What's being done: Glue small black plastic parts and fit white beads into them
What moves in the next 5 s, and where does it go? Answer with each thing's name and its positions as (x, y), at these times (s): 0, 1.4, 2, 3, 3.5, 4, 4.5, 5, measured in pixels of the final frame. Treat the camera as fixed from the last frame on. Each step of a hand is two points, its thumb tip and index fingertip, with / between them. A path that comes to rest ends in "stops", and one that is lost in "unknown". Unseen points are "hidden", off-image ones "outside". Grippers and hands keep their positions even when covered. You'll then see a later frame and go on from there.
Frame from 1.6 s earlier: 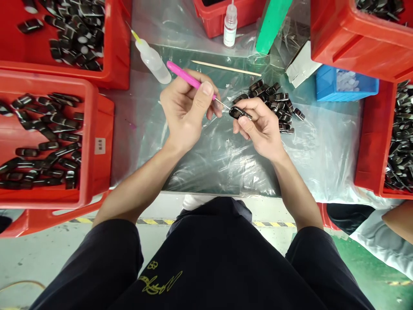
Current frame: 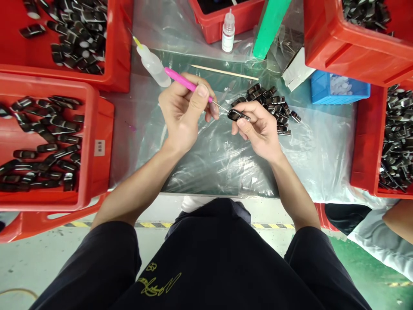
pink-handled pick tool: (190, 85) (190, 95) (213, 130) (206, 104) (203, 119) (190, 86) (195, 89) (197, 90)
left hand: (205, 88)/(211, 99) (211, 95)/(213, 103) (229, 125)/(226, 122) (217, 104)/(218, 109) (221, 118)/(220, 119) (207, 84)/(210, 97) (214, 87)/(213, 103) (216, 89)/(213, 104)
right hand: (237, 119)/(230, 112) (232, 121)/(228, 116) (233, 122)/(229, 117) (234, 121)/(229, 117) (235, 119)/(225, 116) (232, 127)/(223, 112) (236, 125)/(219, 112) (239, 124)/(222, 105)

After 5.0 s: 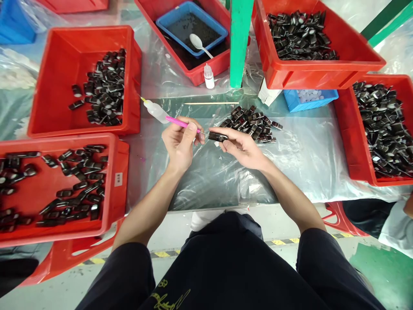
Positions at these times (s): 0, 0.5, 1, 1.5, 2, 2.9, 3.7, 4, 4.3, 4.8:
pink-handled pick tool: (183, 125) (184, 125) (182, 125) (183, 126) (180, 125) (184, 128) (207, 131) (207, 132) (205, 131) (204, 130)
small black plastic part: (217, 136) (218, 135) (218, 135) (218, 136) (218, 135) (219, 136) (232, 123) (233, 123) (232, 123) (227, 129)
left hand: (196, 123)/(199, 131) (196, 123)/(199, 131) (194, 122)/(198, 130) (197, 124)/(200, 129) (194, 123)/(198, 130) (198, 126)/(200, 133) (220, 134)/(214, 138) (219, 134)/(214, 138) (215, 134)/(212, 139) (210, 135)/(208, 140)
right hand: (222, 142)/(207, 130) (223, 141)/(208, 128) (224, 141)/(208, 128) (224, 142)/(208, 129) (224, 140)/(209, 128) (222, 140)/(211, 134) (227, 126)/(229, 126) (227, 126)/(229, 126) (228, 127)/(228, 125) (221, 134)/(225, 131)

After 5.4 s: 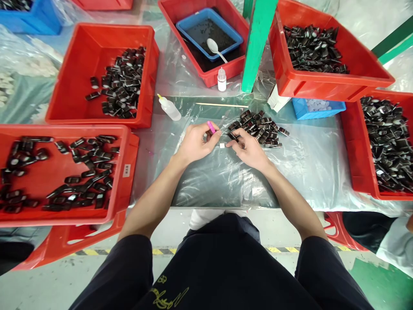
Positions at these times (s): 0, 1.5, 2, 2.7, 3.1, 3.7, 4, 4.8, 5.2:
pink-handled pick tool: (212, 129) (215, 132) (191, 118) (189, 121) (190, 123) (191, 124) (192, 125) (202, 132) (200, 132)
small black plastic part: (232, 136) (229, 139) (229, 140) (229, 143) (230, 143) (230, 142) (230, 142) (229, 146) (230, 146)
small white square insert: (222, 145) hidden (221, 136) (222, 136) (224, 136) (224, 138) (224, 140) hidden hidden
left hand: (221, 133)/(216, 138) (221, 136)/(219, 141) (205, 118)/(207, 126) (208, 119)/(211, 117) (210, 121)/(210, 121) (204, 131)/(203, 130) (207, 133)/(208, 132) (218, 137)/(218, 141) (215, 138)/(218, 140)
right hand: (231, 143)/(231, 138) (226, 145)/(227, 140) (224, 146)/(227, 144) (226, 148)/(225, 147) (229, 144)/(226, 147) (230, 143)/(227, 147) (230, 143)/(227, 147) (224, 139)/(226, 152) (225, 139)/(229, 152)

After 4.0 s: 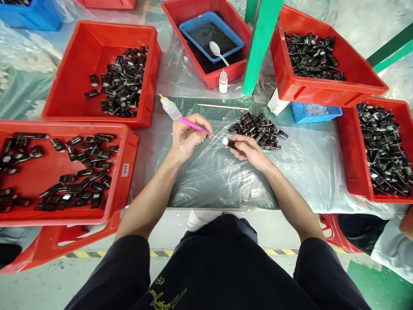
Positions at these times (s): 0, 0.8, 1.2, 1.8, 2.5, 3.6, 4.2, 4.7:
pink-handled pick tool: (194, 126) (204, 133) (202, 133) (200, 132) (203, 132) (192, 125) (200, 123) (202, 124)
small black plastic part: (231, 144) (230, 147) (231, 147) (233, 146) (233, 147) (234, 143) (235, 137) (234, 134)
left hand: (209, 134)/(209, 133) (220, 138)/(220, 142) (217, 139)/(219, 141) (217, 137)/(218, 140) (221, 137)/(221, 142) (213, 127)/(213, 133) (212, 125)/(213, 127) (207, 121)/(212, 117)
right hand: (231, 144)/(228, 148) (226, 141)/(227, 153) (226, 140)/(230, 153) (229, 138)/(230, 152) (228, 138)/(229, 152) (230, 137)/(227, 143) (234, 141)/(230, 130) (237, 131)/(239, 128)

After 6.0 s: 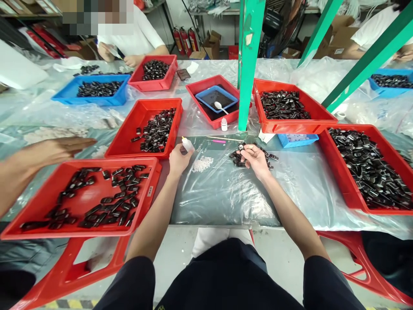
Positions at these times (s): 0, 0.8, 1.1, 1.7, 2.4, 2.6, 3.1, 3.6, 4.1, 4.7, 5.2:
small black plastic part: (241, 148) (235, 153) (232, 156) (229, 159) (227, 160) (226, 161) (226, 162) (226, 162) (226, 162) (229, 159) (228, 159)
clear glue bottle with yellow nozzle: (187, 146) (203, 145) (203, 144) (200, 146) stops
left hand: (193, 150)/(188, 146) (196, 135)/(205, 149) (201, 138)/(206, 150) (202, 141)/(206, 151) (206, 146)/(206, 149) stops
right hand: (240, 150)/(243, 149) (233, 155)/(236, 154) (231, 157)/(232, 155) (226, 162)/(231, 160) (226, 163)/(229, 161) (226, 164)/(227, 162) (225, 164)/(226, 162) (225, 164)/(226, 163) (225, 164)/(227, 162) (228, 161)/(227, 156) (228, 162)/(227, 156)

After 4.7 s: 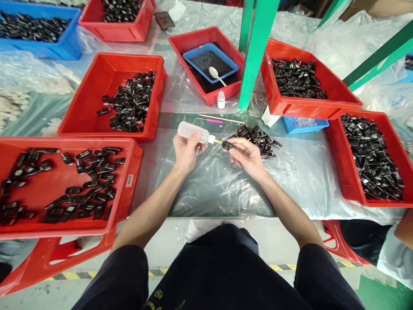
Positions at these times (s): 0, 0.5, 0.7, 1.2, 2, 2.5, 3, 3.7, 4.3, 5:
small black plastic part: (228, 146) (228, 145) (227, 146) (229, 146) (228, 146) (228, 146) (227, 148) (220, 180) stops
clear glue bottle with yellow nozzle: (194, 133) (194, 132) (192, 133) (194, 133) (193, 133) (193, 134) (185, 129) (186, 129) (189, 129) (191, 130)
small black plastic part: hidden hidden hidden hidden hidden hidden hidden (241, 152) (230, 162) (235, 154)
left hand: (201, 129)/(200, 134) (200, 129)/(199, 135) (198, 130)/(198, 134) (198, 129)/(200, 134) (197, 130)/(200, 133) (201, 133)/(200, 135) (187, 122)/(192, 130) (181, 114)/(192, 129) (185, 118)/(195, 132) (191, 120)/(197, 133)
right hand: (228, 150)/(226, 142) (228, 151)/(226, 142) (227, 151)/(226, 142) (228, 152)/(226, 143) (228, 152)/(227, 143) (227, 151)/(225, 145) (224, 154)/(222, 150) (239, 153)/(235, 150) (227, 160)/(226, 162) (228, 157)/(228, 151)

